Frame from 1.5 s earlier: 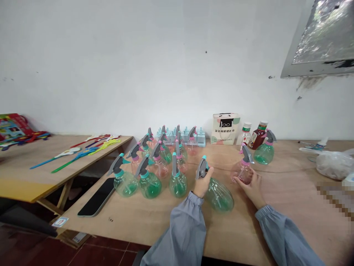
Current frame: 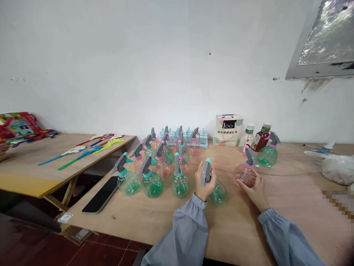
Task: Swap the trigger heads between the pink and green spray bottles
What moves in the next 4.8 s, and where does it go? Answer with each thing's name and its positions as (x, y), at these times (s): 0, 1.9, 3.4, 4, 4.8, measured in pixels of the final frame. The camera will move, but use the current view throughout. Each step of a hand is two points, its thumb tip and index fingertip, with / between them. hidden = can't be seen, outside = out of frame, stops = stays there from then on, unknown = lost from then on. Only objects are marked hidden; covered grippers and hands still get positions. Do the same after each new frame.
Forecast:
green spray bottle with teal collar: (214, 188) (198, 154) stops
pink spray bottle with pink collar: (246, 173) (238, 179) (217, 198) (214, 196) (207, 177)
green spray bottle with pink collar: (268, 154) (268, 154) (246, 173) stops
left hand: (213, 171)/(215, 171) (233, 174)/(216, 157) (216, 175)/(216, 173) (216, 175)/(216, 176) unknown
right hand: (237, 181)/(251, 170) (228, 189)/(238, 173) (241, 178)/(253, 168) stops

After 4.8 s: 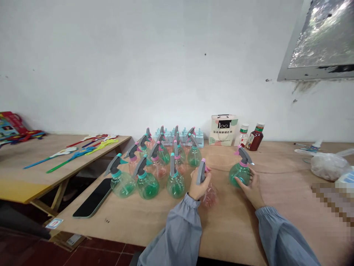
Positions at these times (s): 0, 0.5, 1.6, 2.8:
pink spray bottle with pink collar: (203, 176) (200, 167) stops
green spray bottle with pink collar: (240, 172) (239, 172) (231, 179) (222, 198)
right hand: (235, 178)/(247, 167) (235, 177)/(247, 167) (234, 163)/(229, 157) (226, 177)/(224, 174)

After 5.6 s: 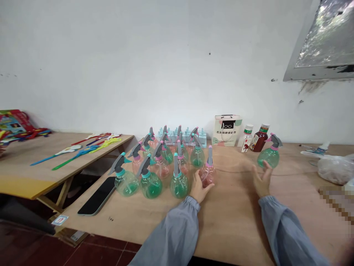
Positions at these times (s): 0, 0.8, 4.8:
green spray bottle with teal collar: (197, 154) (198, 151) (210, 172)
pink spray bottle with pink collar: (208, 172) (224, 181) (287, 169)
left hand: (212, 185)/(201, 170) (203, 156)/(192, 148) (217, 183)/(203, 165)

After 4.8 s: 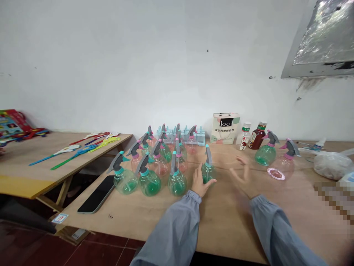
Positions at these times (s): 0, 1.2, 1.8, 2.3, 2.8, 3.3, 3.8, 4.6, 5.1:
green spray bottle with teal collar: (208, 169) (223, 177) (230, 194) (235, 208) (231, 204) (228, 192) (229, 201) (295, 190) (300, 184)
pink spray bottle with pink collar: (191, 143) (197, 144) (201, 189) (196, 197) (196, 191) stops
left hand: (215, 180)/(202, 163) (206, 143)/(204, 139) (207, 192)/(210, 181) (206, 202)/(204, 187) (203, 197)/(203, 183) stops
right hand: (232, 168)/(239, 158) (220, 167)/(221, 156) (222, 182)/(223, 169) (235, 179)/(225, 174) (232, 175)/(224, 172) (233, 167)/(229, 169) (233, 175)/(229, 174) (297, 172)/(300, 167) (300, 164)/(303, 164)

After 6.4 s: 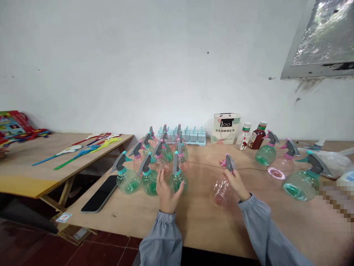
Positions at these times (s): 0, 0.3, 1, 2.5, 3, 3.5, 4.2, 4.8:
pink spray bottle with pink collar: (223, 188) (225, 186) (228, 196) hidden hidden (334, 207) stops
green spray bottle with teal collar: (178, 180) (186, 181) (190, 181) (190, 181) (191, 181) (203, 181) (219, 180) (219, 181)
pink spray bottle with pink collar: (181, 160) (181, 160) (181, 160) (181, 160) (181, 160) (181, 160) (179, 157) (190, 163)
left hand: (181, 180)/(163, 169) (191, 187)/(181, 173) (193, 189)/(183, 173) (192, 189)/(183, 173) (193, 189)/(183, 173) (204, 191)/(192, 171) (184, 157)/(172, 149) (193, 166)/(188, 160)
right hand: (221, 167)/(221, 164) (227, 164)/(225, 165) (227, 170)/(225, 171) unknown

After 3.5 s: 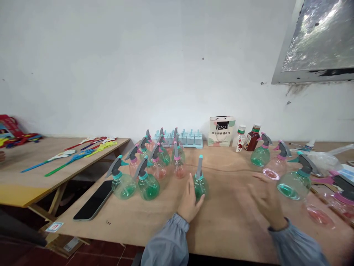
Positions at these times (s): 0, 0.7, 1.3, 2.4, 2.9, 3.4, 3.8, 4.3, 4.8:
green spray bottle with teal collar: (200, 183) (216, 181) (215, 183) (213, 181) (226, 172) (229, 168) (238, 157) (243, 152) (241, 152)
pink spray bottle with pink collar: (178, 165) (176, 160) (187, 166) (187, 167) (188, 167) (188, 167) (188, 167) (189, 168) (203, 171)
left hand: (201, 194)/(188, 174) (181, 160)/(169, 153) (190, 168)/(184, 163) (190, 169)/(185, 163) (191, 169)/(186, 163) (191, 169)/(186, 163) (191, 169)/(186, 163) (191, 169)/(187, 163) (206, 179)/(202, 166)

